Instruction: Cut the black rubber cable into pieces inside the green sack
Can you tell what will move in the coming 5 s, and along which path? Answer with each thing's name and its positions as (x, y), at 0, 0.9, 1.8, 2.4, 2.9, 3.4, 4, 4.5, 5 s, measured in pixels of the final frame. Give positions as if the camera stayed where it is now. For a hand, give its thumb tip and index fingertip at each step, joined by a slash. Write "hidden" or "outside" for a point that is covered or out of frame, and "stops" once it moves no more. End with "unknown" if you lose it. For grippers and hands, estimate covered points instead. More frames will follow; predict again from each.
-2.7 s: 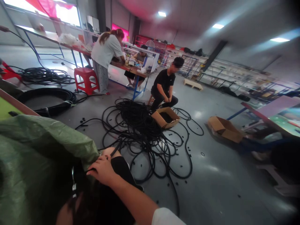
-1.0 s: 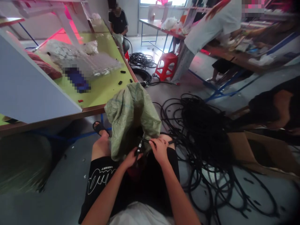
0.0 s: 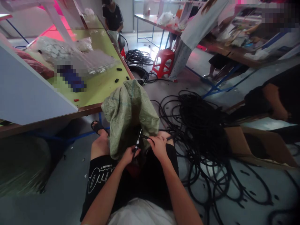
left hand: (141, 150)/(139, 152) (141, 150)/(140, 150) (143, 151)/(140, 148) (142, 152)/(139, 146) (138, 150)/(134, 144) (139, 148)/(135, 144) (138, 148)/(134, 142) (138, 148)/(135, 142) unknown

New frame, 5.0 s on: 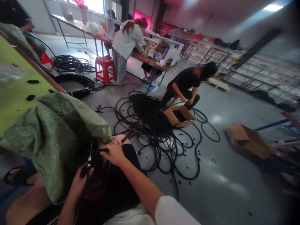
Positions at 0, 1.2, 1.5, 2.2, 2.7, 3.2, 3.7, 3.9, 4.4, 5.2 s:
right hand: (101, 153)/(103, 149) (103, 151)/(105, 148) (104, 151)/(105, 148) (104, 150)/(105, 148) (100, 148)/(100, 148) (100, 150)/(100, 147) (101, 148)/(100, 148) stops

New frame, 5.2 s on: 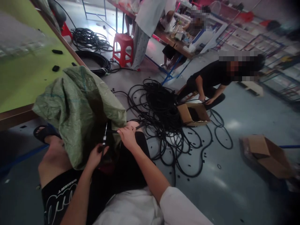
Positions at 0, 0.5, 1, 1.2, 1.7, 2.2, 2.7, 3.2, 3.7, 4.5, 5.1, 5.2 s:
black-handled scissors: (104, 141) (104, 141) (104, 141) (105, 142) (105, 141) (104, 140) (103, 140) (105, 140) (103, 142) (103, 141) (96, 142) (95, 142)

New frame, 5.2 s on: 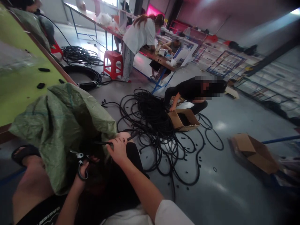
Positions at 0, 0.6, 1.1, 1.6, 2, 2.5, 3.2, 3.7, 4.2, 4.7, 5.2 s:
black-handled scissors: (82, 159) (90, 159) (92, 159) (94, 159) (94, 160) (94, 158) (94, 160) (93, 160) (94, 159) (94, 158) (90, 158)
left hand: (91, 161)/(96, 158) (96, 165)/(95, 162) (99, 166)/(99, 163) (99, 166)/(97, 162) (99, 166)/(98, 162) (99, 166)/(99, 162) (99, 165)/(99, 164) (99, 165)/(98, 164) (98, 166)/(97, 167) (97, 165)/(95, 163) (94, 165)/(96, 162)
right hand: (107, 146)/(108, 143) (108, 143)/(109, 142) (105, 148)/(107, 146) (106, 147)/(107, 144) (104, 151)/(106, 148) (104, 150)/(105, 148) (106, 151)/(105, 148) (105, 151)/(105, 148) (105, 150)/(105, 148) (106, 148)/(105, 146) (107, 146)/(107, 145)

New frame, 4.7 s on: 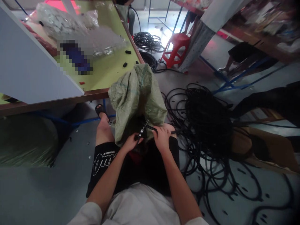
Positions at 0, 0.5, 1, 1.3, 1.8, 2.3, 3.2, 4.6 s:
left hand: (143, 139)/(141, 137) (142, 138)/(142, 136) (142, 137)/(140, 140) (143, 139)/(141, 140) (144, 142)/(144, 140) (144, 143)/(143, 140) (144, 141)/(143, 142) (144, 142)/(142, 143)

